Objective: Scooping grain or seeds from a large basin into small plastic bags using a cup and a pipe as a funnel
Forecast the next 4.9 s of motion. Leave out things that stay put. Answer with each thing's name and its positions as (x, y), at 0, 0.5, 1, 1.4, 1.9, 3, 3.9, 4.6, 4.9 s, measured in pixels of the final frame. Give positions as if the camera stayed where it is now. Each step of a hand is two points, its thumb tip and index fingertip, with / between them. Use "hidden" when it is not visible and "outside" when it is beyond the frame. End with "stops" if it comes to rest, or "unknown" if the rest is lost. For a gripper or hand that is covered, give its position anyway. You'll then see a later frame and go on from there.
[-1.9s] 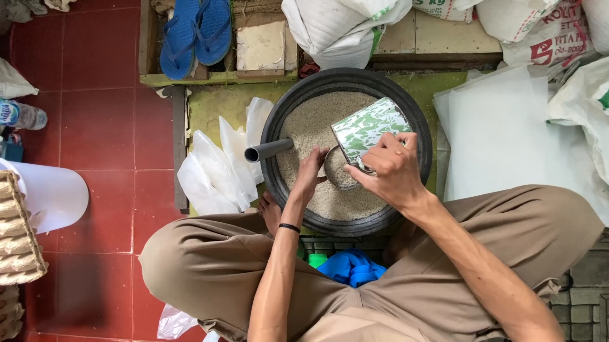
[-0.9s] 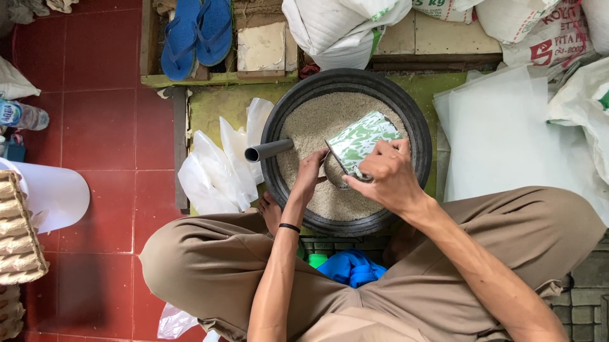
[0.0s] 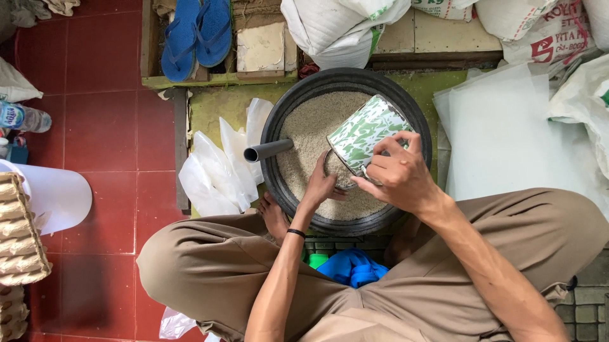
green and white patterned enamel mug: (369, 135) (363, 136) (359, 130) (353, 135) (354, 125) (373, 129) (367, 136) (371, 130) (384, 114)
left hand: (337, 176)/(327, 150) (326, 172)/(322, 150) (320, 171)/(315, 147) (319, 153)/(320, 149) (316, 149)/(318, 151) (325, 172)/(318, 151) (323, 174)/(315, 149) (321, 171)/(313, 148) (323, 177)/(320, 152)
right hand: (354, 173)/(373, 175) (351, 174)/(371, 178) (346, 170)/(368, 175) (343, 175)/(363, 176) (342, 166)/(362, 171) (358, 167)/(376, 170) (344, 166)/(360, 167) (355, 168)/(371, 177) (365, 149)/(383, 154)

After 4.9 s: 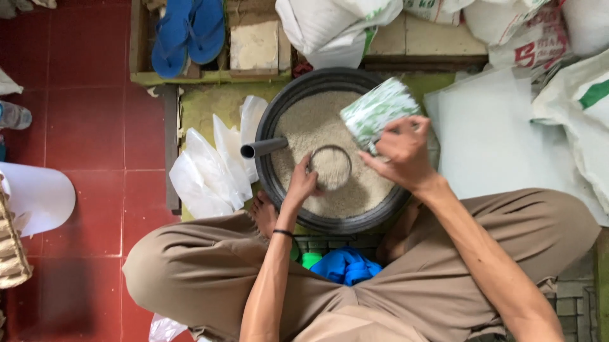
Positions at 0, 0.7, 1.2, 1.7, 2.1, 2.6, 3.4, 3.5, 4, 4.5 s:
green and white patterned enamel mug: (380, 114) (356, 112) (373, 131) (363, 129) (356, 123) (355, 131) (366, 137) (367, 136) (363, 115) (345, 122)
left hand: (319, 177)/(315, 152) (319, 176)/(316, 155) (317, 173)/(312, 149) (318, 164)/(305, 154) (342, 112)/(341, 99) (305, 168)/(298, 165) (303, 168)/(297, 167) (299, 171)/(292, 172) (305, 171)/(296, 166) (311, 166)/(295, 167)
right hand: (361, 148)/(379, 152) (373, 125)/(376, 129) (389, 160)/(389, 143) (384, 144)/(384, 137) (374, 132)/(375, 130) (375, 145)/(375, 137) (380, 149)/(385, 134) (382, 143)/(388, 128) (367, 123)/(391, 105) (343, 128)/(363, 119)

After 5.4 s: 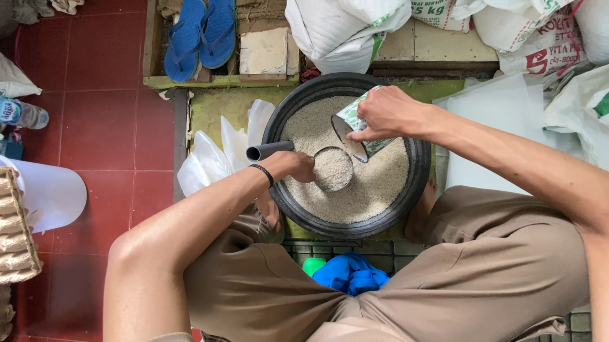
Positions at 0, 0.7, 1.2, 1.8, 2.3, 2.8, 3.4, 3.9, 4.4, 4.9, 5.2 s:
green and white patterned enamel mug: (361, 128) (363, 135) (362, 138) (359, 144) (359, 155) (356, 159) (356, 158) (353, 158) (355, 158) stops
left hand: (316, 177)/(300, 175) (313, 176)/(300, 173) (313, 177)/(302, 172) (313, 178)/(306, 178) (319, 185)/(309, 181) (313, 181)/(305, 181) (305, 182)/(299, 182) stops
right hand: (351, 135)/(367, 122) (356, 140)/(368, 127) (355, 149)/(367, 137) (351, 152)/(367, 144) (353, 162)/(369, 151) (350, 166)/(366, 154) (341, 168)/(360, 156) (337, 171)/(359, 157) (336, 174)/(358, 156) (340, 176)/(359, 158) (341, 177)/(359, 161)

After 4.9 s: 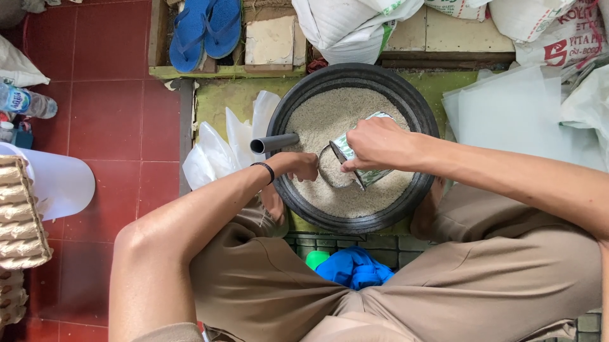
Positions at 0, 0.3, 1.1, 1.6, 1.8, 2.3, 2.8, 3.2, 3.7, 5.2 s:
green and white patterned enamel mug: (364, 153) (367, 154) (363, 146) (361, 149) (359, 150) (358, 151) (358, 145) (357, 141) (361, 137) (361, 149)
left hand: (311, 178)/(310, 176) (310, 179)/(309, 177) (309, 179)/(309, 179) (310, 180)/(309, 178) (310, 181)/(309, 178) (309, 182)/(313, 171) (311, 184)/(314, 169) (310, 177)/(311, 161) (313, 174)/(315, 154) (325, 157)/(317, 162)
right hand: (347, 170)/(367, 153) (348, 171)/(367, 156) (339, 166)/(359, 150) (337, 167)/(358, 151) (335, 166)/(356, 151) (332, 166)/(355, 150) (333, 161)/(355, 148) (332, 156)/(356, 142) (332, 150)/(354, 137) (332, 171)/(354, 155)

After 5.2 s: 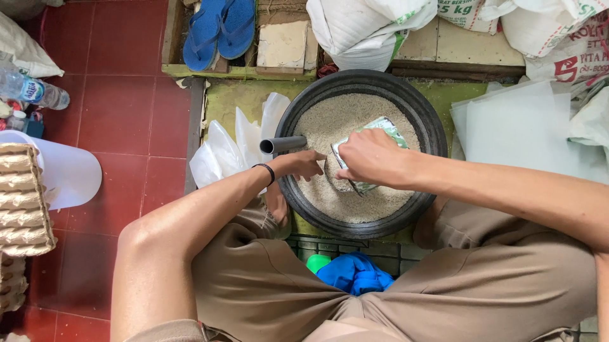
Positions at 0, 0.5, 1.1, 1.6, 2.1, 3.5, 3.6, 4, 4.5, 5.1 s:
green and white patterned enamel mug: (369, 155) (360, 156) (363, 160) (383, 154) (414, 122) (488, 93) (485, 102) (467, 139) (467, 145) (467, 145)
gray plastic pipe: (283, 143) (283, 143) (283, 143) (283, 143) (283, 143) (292, 122) (300, 122) (320, 119) (332, 120) (345, 125)
left hand: (332, 161)/(323, 165) (318, 170)/(321, 158) (323, 176)/(323, 164) (324, 176)/(321, 163) (317, 169)/(319, 159) (286, 142)/(269, 133) (286, 141)/(267, 134) (299, 135)/(282, 127) (310, 137)/(291, 131) (320, 140)/(302, 134)
right hand: (340, 175)/(362, 160) (332, 174)/(355, 162) (337, 181)/(358, 168) (351, 174)/(372, 163) (378, 143)/(393, 134) (506, 80)/(522, 110) (506, 99)/(511, 114) (470, 145)/(470, 158) (468, 160)/(470, 168) (390, 119)/(396, 124)

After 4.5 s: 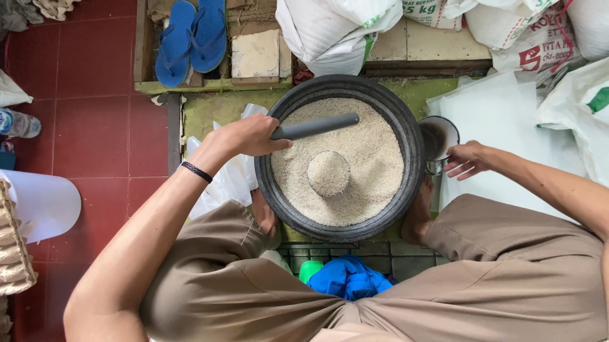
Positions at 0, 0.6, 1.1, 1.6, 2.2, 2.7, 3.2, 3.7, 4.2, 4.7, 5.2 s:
gray plastic pipe: (309, 127) (323, 131) (327, 140) (335, 148) (331, 154) (335, 164) (331, 158) (329, 159) (332, 163) (327, 157) (328, 160)
left hand: (289, 145)/(270, 140) (299, 148)/(282, 143) (301, 155)/(288, 145) (313, 161)/(300, 143) (303, 168)/(295, 154) (308, 178)/(305, 165) (307, 174)/(301, 161) (307, 177)/(299, 166) (310, 177)/(300, 167) (304, 169)/(294, 159) (304, 174)/(294, 165)
right hand: (448, 154)/(451, 163) (368, 121)/(374, 125) (367, 146)/(363, 120) (369, 160)/(373, 155) (361, 160)/(359, 153) (359, 167)/(352, 154) (356, 159)/(348, 145) (356, 159)/(349, 147) (359, 166)/(352, 154) (353, 159)/(350, 149) (355, 163)/(354, 152)

